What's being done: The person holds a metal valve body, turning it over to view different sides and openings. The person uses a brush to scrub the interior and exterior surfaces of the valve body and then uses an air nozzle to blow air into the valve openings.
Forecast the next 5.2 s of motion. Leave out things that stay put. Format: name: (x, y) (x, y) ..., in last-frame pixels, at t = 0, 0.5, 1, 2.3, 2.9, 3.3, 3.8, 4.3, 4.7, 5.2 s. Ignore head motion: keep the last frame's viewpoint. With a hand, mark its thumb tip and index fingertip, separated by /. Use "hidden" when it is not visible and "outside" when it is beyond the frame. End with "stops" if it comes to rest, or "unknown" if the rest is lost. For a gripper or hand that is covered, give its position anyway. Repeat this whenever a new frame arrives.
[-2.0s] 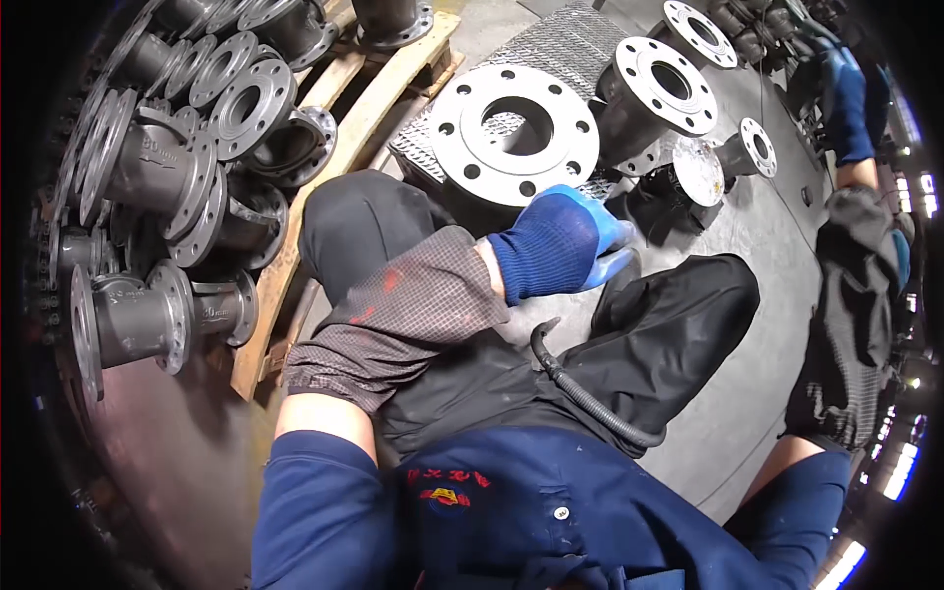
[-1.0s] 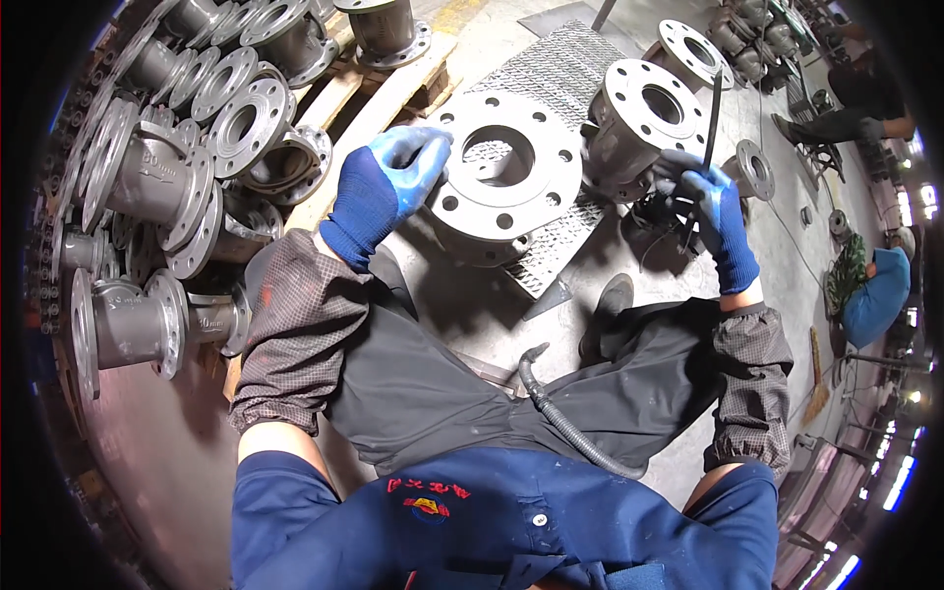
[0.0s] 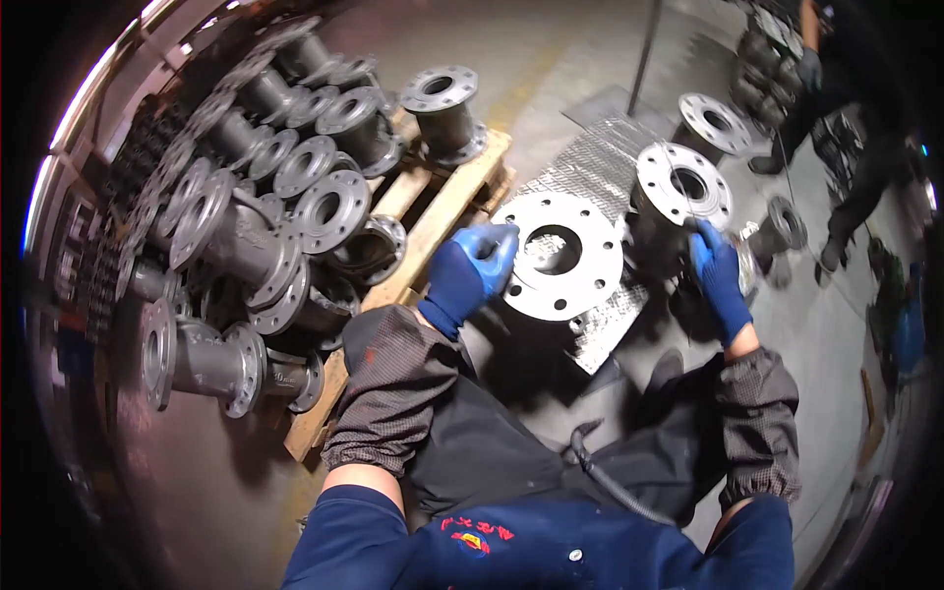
grey flanged valve body: (553, 265) (543, 267) (542, 270) (545, 267) (539, 266) (546, 268) (599, 281) (607, 295) (596, 300) (561, 289)
long thin metal file: (690, 214) (691, 212) (687, 214) (640, 249) (644, 223) (601, 194) (658, 208) (670, 214) (655, 229) (619, 200)
left hand: (513, 242)/(513, 236) (502, 235)/(501, 225) (499, 226)/(500, 222) (508, 229)/(507, 223) (464, 216)/(462, 215) (490, 251)/(498, 251) (583, 231)/(571, 235) (616, 247)/(609, 236) (598, 233)/(596, 229) (521, 196)/(527, 209)
right hand: (693, 237)/(690, 214) (696, 238)/(695, 221) (697, 229)/(693, 208) (654, 280)/(642, 271) (644, 254)/(626, 242) (603, 212)/(593, 214) (656, 232)/(649, 229) (668, 242)/(657, 239) (652, 256)/(641, 240) (614, 237)/(601, 224)

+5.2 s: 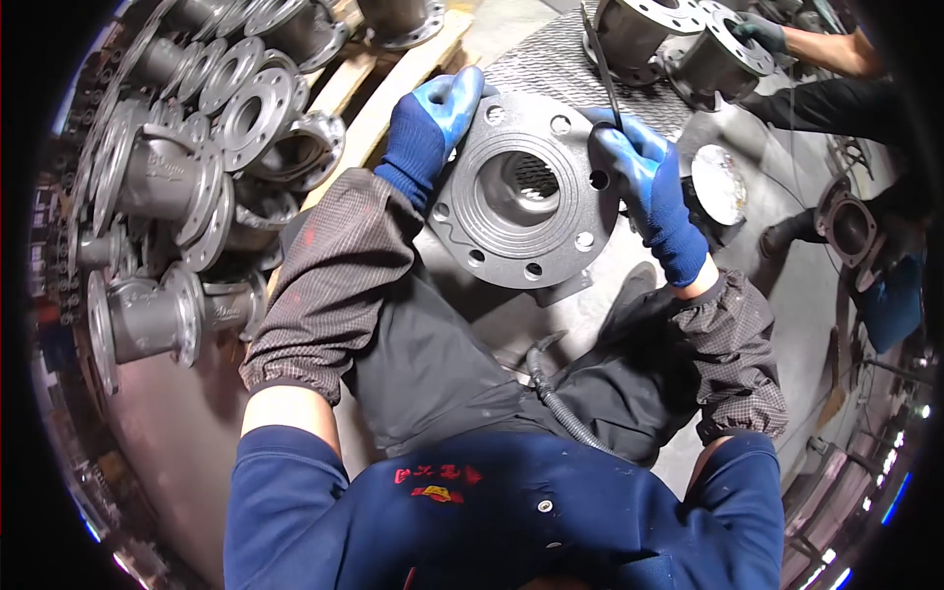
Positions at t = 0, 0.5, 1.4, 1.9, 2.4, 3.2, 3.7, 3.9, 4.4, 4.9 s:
grey flanged valve body: (524, 192) (459, 163) (475, 148) (465, 171) (488, 143) (494, 142) (500, 173) (508, 166) (508, 155) (508, 138)
long thin metal file: (609, 91) (532, 63) (585, 182) (592, 163) (611, 164) (604, 177) (613, 146) (626, 148) (623, 151) (665, 112)
left hand: (478, 75)/(486, 91) (513, 203)/(472, 111) (422, 138)/(396, 83) (393, 149)/(413, 113) (458, 145)/(420, 77) (488, 157)/(458, 62) (466, 129)/(432, 77) (485, 119)/(439, 76) (505, 131)/(472, 66) (546, 142)/(531, 75)
right hand: (598, 135)/(582, 116) (523, 106)/(515, 90) (573, 178)/(556, 193) (567, 172)/(555, 180) (586, 158)/(565, 171) (586, 171)/(569, 172) (590, 176)/(586, 178) (600, 157)/(594, 167) (603, 157)/(594, 171) (648, 118)/(622, 115)

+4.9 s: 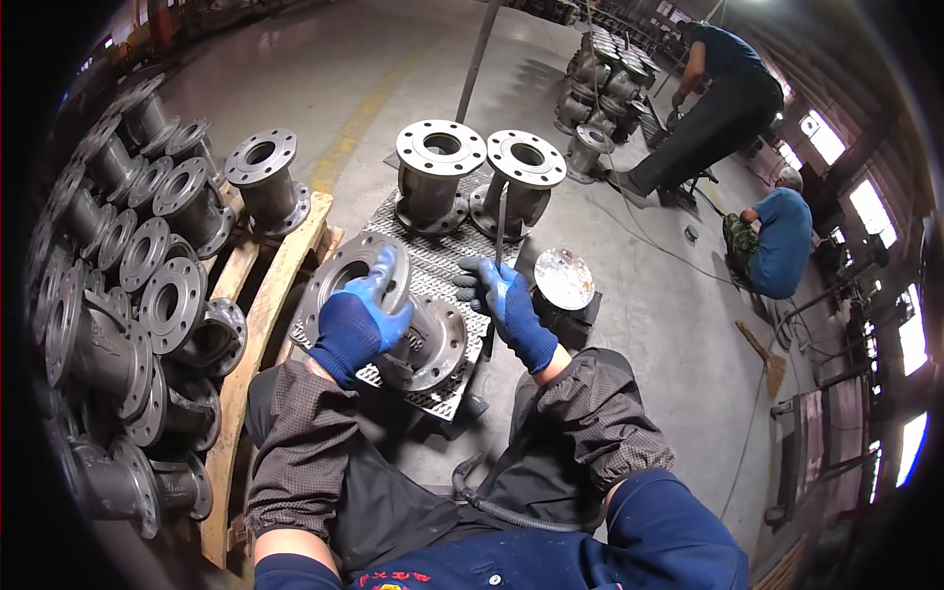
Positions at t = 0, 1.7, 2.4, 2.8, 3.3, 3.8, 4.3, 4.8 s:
grey flanged valve body: (383, 313) (384, 346) (386, 336) (416, 318) (421, 336) (400, 358) (389, 364) (387, 339)
long thin metal file: (499, 251) (456, 245) (480, 262) (507, 263) (522, 301) (496, 303) (477, 309) (477, 340)
left hand: (412, 309)/(390, 257) (361, 343)/(346, 308) (402, 322)/(392, 284) (330, 289)/(345, 293) (351, 297)/(371, 295) (329, 328)/(329, 311) (336, 343)/(334, 310) (344, 323)/(353, 295)
right hand: (486, 261)/(467, 266) (437, 293)/(423, 281) (458, 290)/(447, 276) (486, 287)/(479, 278) (500, 330)/(495, 311) (479, 330)/(459, 331) (457, 328)/(437, 330) (463, 355)/(456, 353)

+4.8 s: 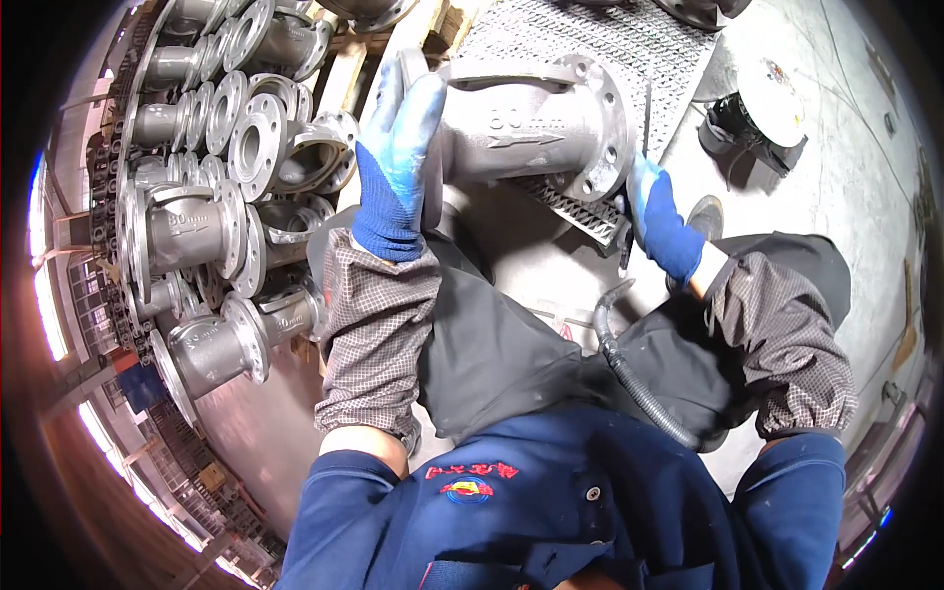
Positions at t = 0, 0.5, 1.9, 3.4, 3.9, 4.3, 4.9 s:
grey flanged valve body: (516, 130) (523, 102) (556, 59) (565, 109) (543, 98) (515, 101) (486, 140)
long thin metal file: (645, 140) (668, 113) (545, 53) (663, 93) (745, 119) (667, 97) (634, 76)
pen-shaped air tool with ribbed hose: (606, 336) (606, 336) (550, 128) (706, 143) (716, 171) (647, 166) (628, 157)
left hand: (441, 117)/(446, 77) (475, 89)/(432, 31) (498, 41)/(502, 21) (524, 54)/(534, 25) (465, 53)/(475, 20) (421, 89)/(425, 63) (375, 134)/(362, 88)
right hand: (624, 156)/(614, 151) (655, 124)/(636, 148) (518, 145)/(517, 121) (700, 140)/(699, 153) (717, 150)/(697, 149) (644, 133)/(635, 138) (599, 144)/(598, 123)

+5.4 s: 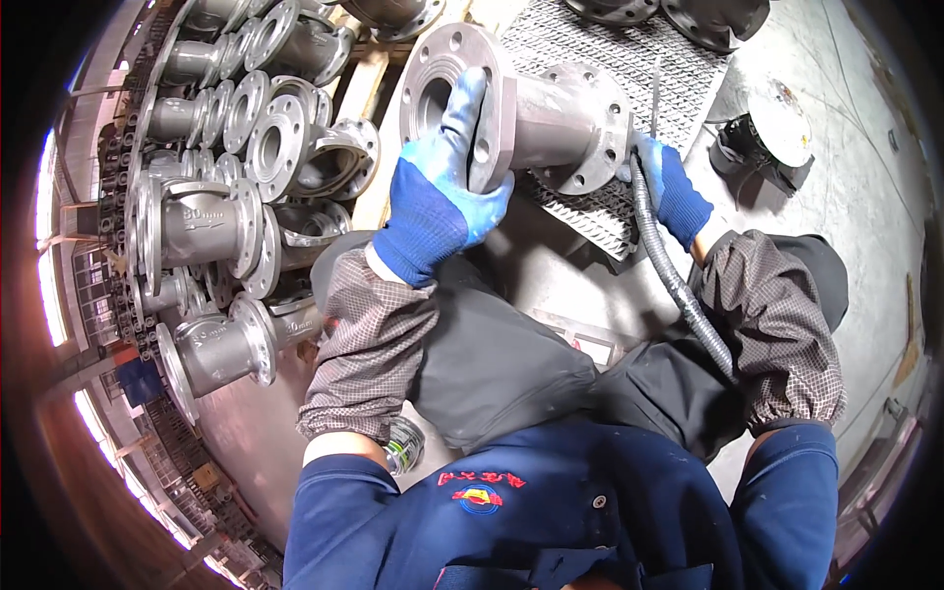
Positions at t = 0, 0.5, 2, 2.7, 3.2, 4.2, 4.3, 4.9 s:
grey flanged valve body: (519, 118) (528, 170) (550, 123) (541, 139) (587, 134) (545, 94) (542, 103) (542, 103)
long thin metal file: (655, 106) (678, 85) (726, 127) (697, 60) (726, 50) (771, 118) (755, 143) (717, 91)
pen-shaped air tool with ribbed hose: (639, 180) (659, 157) (710, 208) (664, 125) (687, 117) (717, 183) (702, 195) (696, 196)
left hand: (505, 179)/(475, 83) (451, 133)/(468, 87) (497, 88)/(499, 40) (446, 88)/(454, 85) (523, 114)/(512, 76) (466, 105)/(496, 106) (505, 135)/(534, 158) (697, 158)/(717, 197)
right hand: (620, 157)/(624, 151) (647, 103)/(634, 118) (699, 174)/(685, 182) (647, 79)/(638, 74) (681, 71)/(662, 65) (736, 162)/(694, 148) (721, 177)/(673, 172) (695, 235)/(692, 241)

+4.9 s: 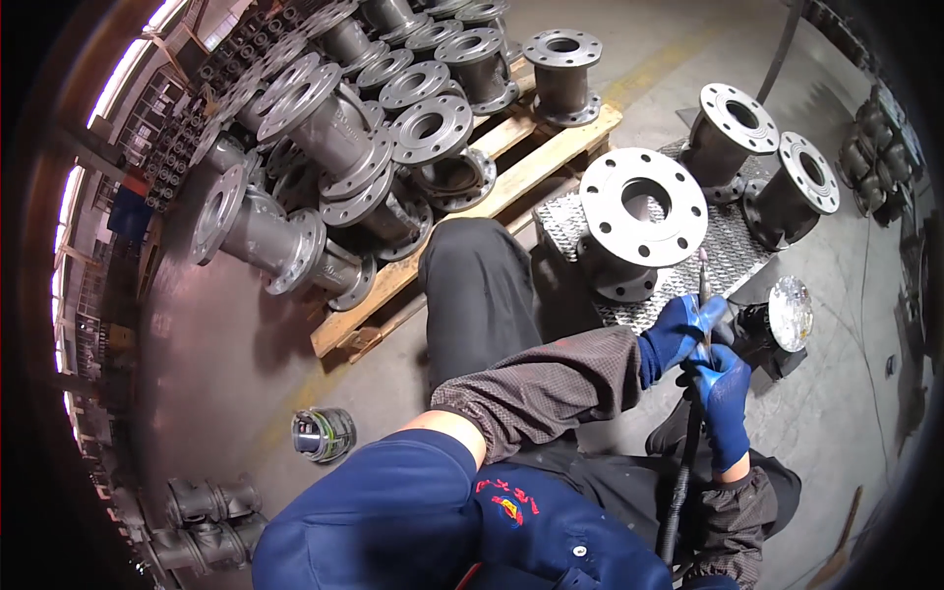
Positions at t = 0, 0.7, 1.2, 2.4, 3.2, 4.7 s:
grey flanged valve body: (637, 221) (636, 222) (578, 135) (509, 106) (513, 112) (551, 105)
grey flanged valve body: (727, 142) (727, 142) (727, 142) (727, 142) (727, 142) (623, 225)
long thin metal file: (750, 260) (738, 229) (687, 118) (767, 274) (775, 284) (762, 264)
pen-shaped air tool with ribbed hose: (702, 339) (646, 409) stops
left hand: (718, 299)/(720, 335) (632, 167)/(626, 187) (562, 99)/(562, 118) (498, 100)/(505, 69) (520, 102)/(514, 69) (564, 175)/(587, 150)
right hand: (694, 359)/(689, 363) (718, 245)/(701, 251) (653, 127)/(646, 121) (747, 285)/(730, 277) (755, 289)/(738, 278) (745, 275)/(726, 272)

